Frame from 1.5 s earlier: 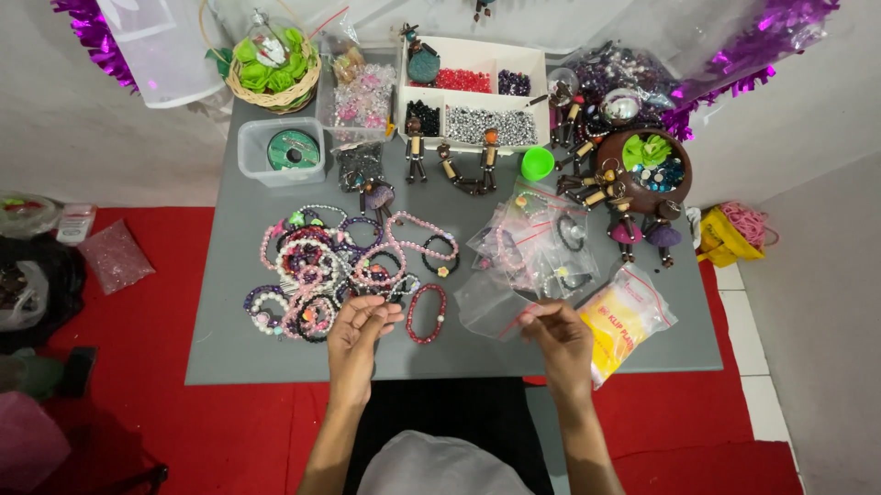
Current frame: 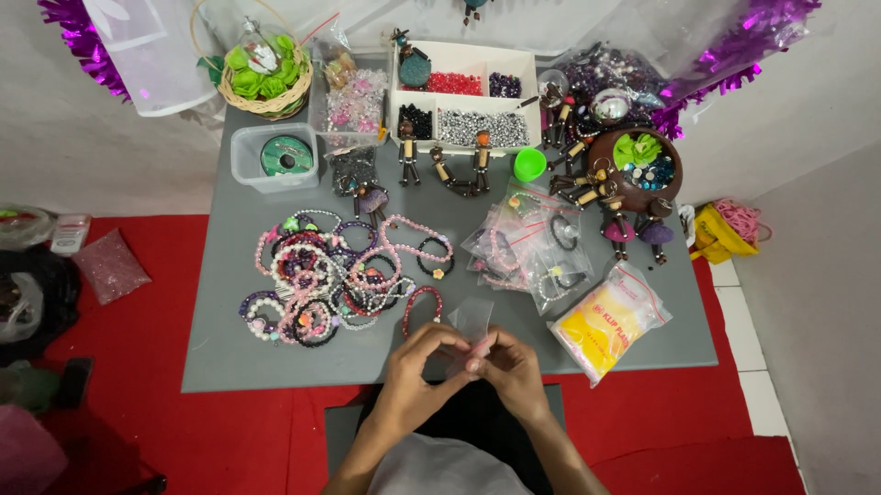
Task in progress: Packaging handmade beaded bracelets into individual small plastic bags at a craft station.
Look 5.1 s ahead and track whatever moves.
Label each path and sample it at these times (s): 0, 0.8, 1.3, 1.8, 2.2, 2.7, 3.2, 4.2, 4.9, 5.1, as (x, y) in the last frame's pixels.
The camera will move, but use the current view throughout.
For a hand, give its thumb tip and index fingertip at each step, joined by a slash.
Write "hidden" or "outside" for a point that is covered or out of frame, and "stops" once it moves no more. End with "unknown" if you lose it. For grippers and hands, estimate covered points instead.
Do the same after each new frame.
small clear zip bag: (471, 327) (470, 327) (468, 325) (471, 321) (484, 317) (456, 322) (474, 339) (452, 343) (464, 342) (460, 342)
left hand: (473, 366)/(468, 351) (467, 361)/(467, 357) (470, 361)/(468, 356) (461, 356)/(463, 352) (454, 353)/(455, 353) (434, 345)/(430, 352) (474, 369)/(468, 363) (427, 339)/(408, 302) (479, 385)/(466, 297) (473, 363)/(468, 310)
right hand: (467, 360)/(478, 359) (467, 364)/(477, 360) (464, 361)/(475, 359) (463, 358)/(472, 356) (462, 351)/(460, 351) (474, 347)/(477, 355) (476, 338)/(477, 324) (491, 347)/(484, 337) (478, 343)/(479, 346) (470, 343)/(475, 351)

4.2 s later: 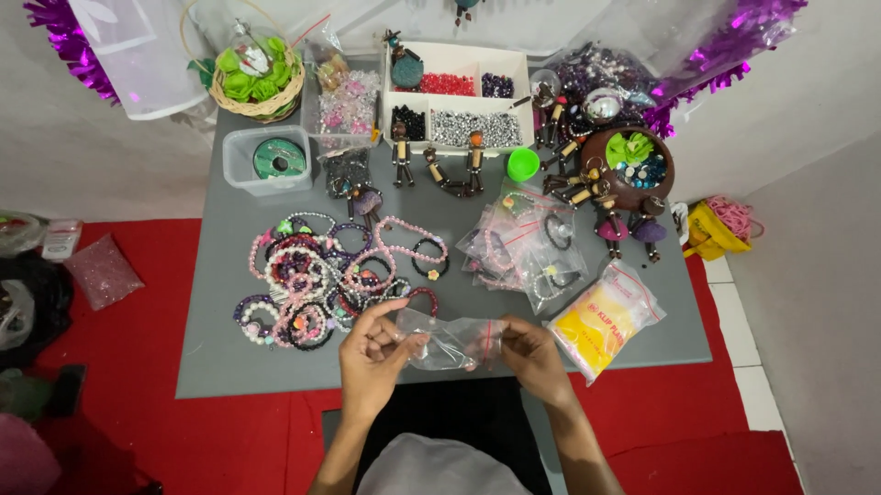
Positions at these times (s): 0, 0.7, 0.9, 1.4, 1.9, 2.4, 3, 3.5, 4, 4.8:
small clear zip bag: (449, 342) (460, 341) (457, 342) (415, 333) (390, 327) (405, 319) (417, 325) (420, 322) (425, 321) (434, 321)
black bead bracelet with yellow flower: (429, 257) (429, 257) (429, 257) (429, 257) (429, 257) (458, 255) (427, 301) (432, 299) (435, 299) (443, 300)
left hand: (423, 339)/(404, 302) (476, 384)/(462, 297) (470, 362)/(464, 310) (444, 354)/(413, 294) (415, 332)/(378, 278) (428, 330)/(390, 273) (449, 326)/(403, 269) (450, 324)/(404, 266) (457, 321)/(411, 264) (465, 323)/(421, 265)
right hand: (487, 346)/(481, 336) (474, 343)/(476, 345) (467, 343)/(471, 350) (468, 314)/(467, 317) (437, 280)/(437, 270) (461, 253)/(456, 256) (440, 294)/(427, 300) (447, 290)/(435, 291) (449, 290)/(439, 289) (455, 288)/(446, 289)

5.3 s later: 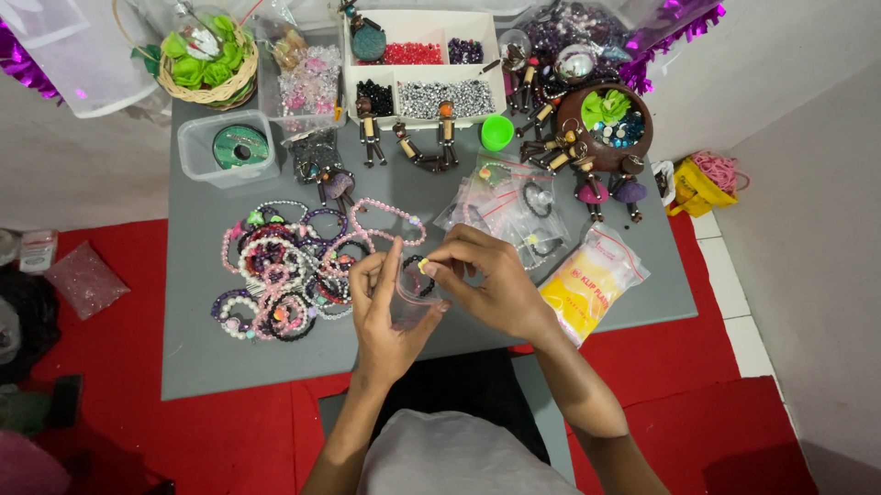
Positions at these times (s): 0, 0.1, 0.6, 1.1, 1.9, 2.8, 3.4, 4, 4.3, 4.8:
small clear zip bag: (413, 298) (414, 299) (418, 294) (418, 278) (437, 257) (432, 273) (435, 278) (426, 286) stops
black bead bracelet with yellow flower: (416, 278) (417, 277) (415, 299) (410, 300) (426, 284) (434, 289) (439, 284) hidden hidden hidden
left hand: (446, 298)/(396, 243) (445, 297)/(395, 244) (447, 298)/(401, 246) (441, 292)/(397, 242) (425, 298)/(418, 270) (410, 275)/(402, 256) (411, 273)/(411, 271) (421, 276)/(422, 282) (415, 279)/(416, 283) (418, 282)/(416, 288)
right hand: (429, 265)/(419, 265) (430, 265)/(422, 263) (430, 267)/(423, 263) (422, 294)/(421, 285) (474, 220)/(475, 210) (450, 268)/(447, 234) (452, 275)/(447, 242) (428, 280)/(426, 278) (425, 283)/(425, 276) (433, 279)/(429, 277)

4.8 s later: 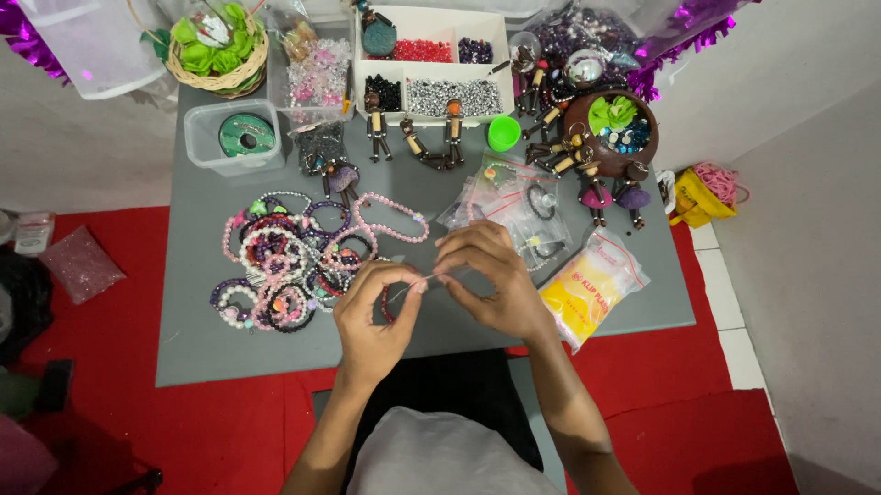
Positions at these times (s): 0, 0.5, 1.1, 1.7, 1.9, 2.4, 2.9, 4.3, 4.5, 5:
small clear zip bag: (428, 282) (430, 281) (431, 280) (434, 282) (430, 280) (429, 278) (418, 275) (430, 276) (426, 275) (436, 262)
black bead bracelet with yellow flower: hidden hidden hidden (421, 293) (423, 290) (422, 290) (410, 295) (452, 280) (444, 280) (452, 273)
left hand: (422, 278)/(421, 283) (419, 278)/(417, 281) (415, 279)/(413, 282) (410, 282)/(406, 286) (405, 279)/(401, 281) (401, 280)/(396, 280) (379, 268)/(377, 265) (436, 290)/(421, 275) (431, 286)/(418, 274) (421, 283)/(404, 260)
right hand: (437, 276)/(434, 274) (439, 274)/(438, 274) (445, 272)/(441, 269) (458, 266)/(455, 264) (456, 266)/(451, 262) (455, 259)/(450, 257) (439, 297)/(429, 266) (467, 261)/(475, 235) (466, 264)/(472, 240) (484, 264)/(488, 258)

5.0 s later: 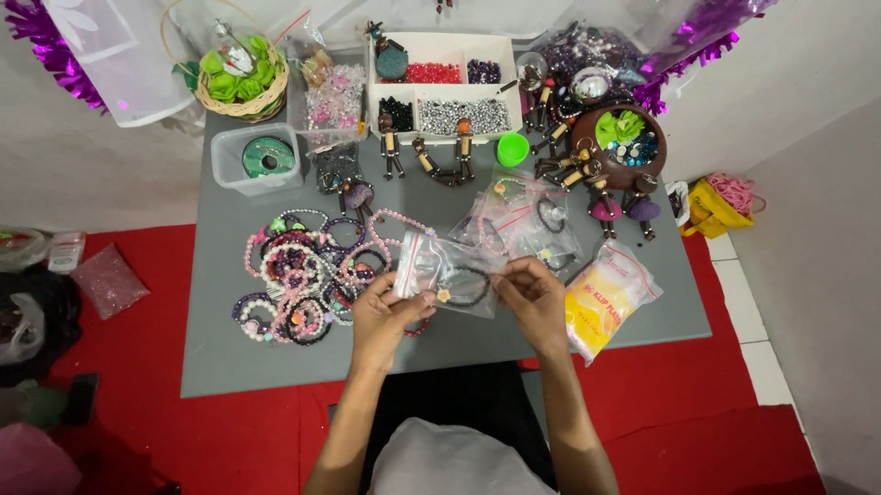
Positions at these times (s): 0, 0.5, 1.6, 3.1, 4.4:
small clear zip bag: (447, 276) (447, 290) (506, 244) (522, 225) (522, 225)
black bead bracelet with yellow flower: (464, 287) (459, 308) (505, 253) (520, 237) (520, 237)
small clear zip bag: hidden hidden hidden (632, 273) (651, 269)
left hand: (433, 297)/(416, 275) (439, 293)/(433, 273) (447, 303)/(446, 269) (342, 301)/(353, 282) (321, 303)/(334, 295)
right hand: (494, 278)/(498, 272) (473, 295)/(468, 263) (536, 255)/(546, 223) (652, 277)/(643, 268) (675, 253)/(675, 250)

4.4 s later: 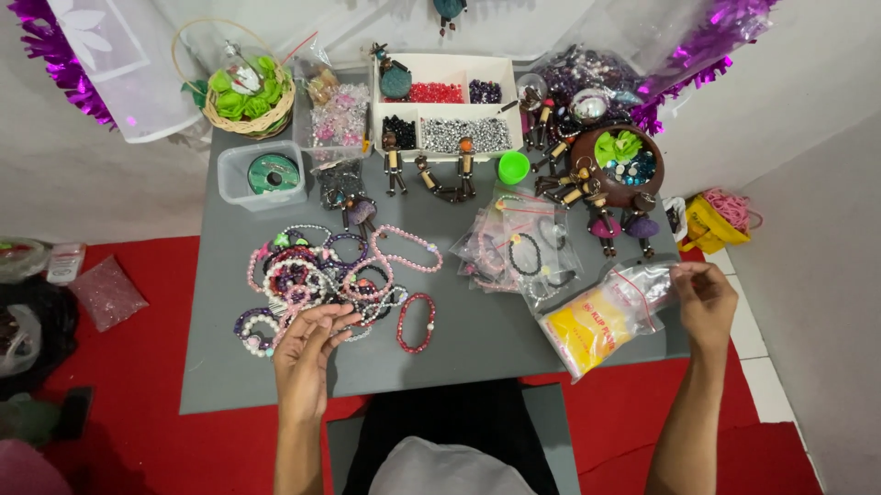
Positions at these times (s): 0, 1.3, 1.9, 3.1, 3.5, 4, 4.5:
small clear zip bag: (652, 286) (690, 282) (554, 297) (487, 318) (471, 293) (467, 313) (455, 289)
left hand: (328, 319)/(340, 310) (327, 320)/(338, 311) (447, 310)/(459, 279) (487, 335)/(478, 315) (466, 319)/(468, 317) (435, 302)/(442, 288) (415, 288)/(416, 293)
right hand: (676, 271)/(676, 267) (701, 284)/(711, 286) (560, 307)/(562, 286) (479, 320)/(493, 319) (471, 325)/(484, 307) (481, 322)/(484, 307) (508, 297)/(508, 295)

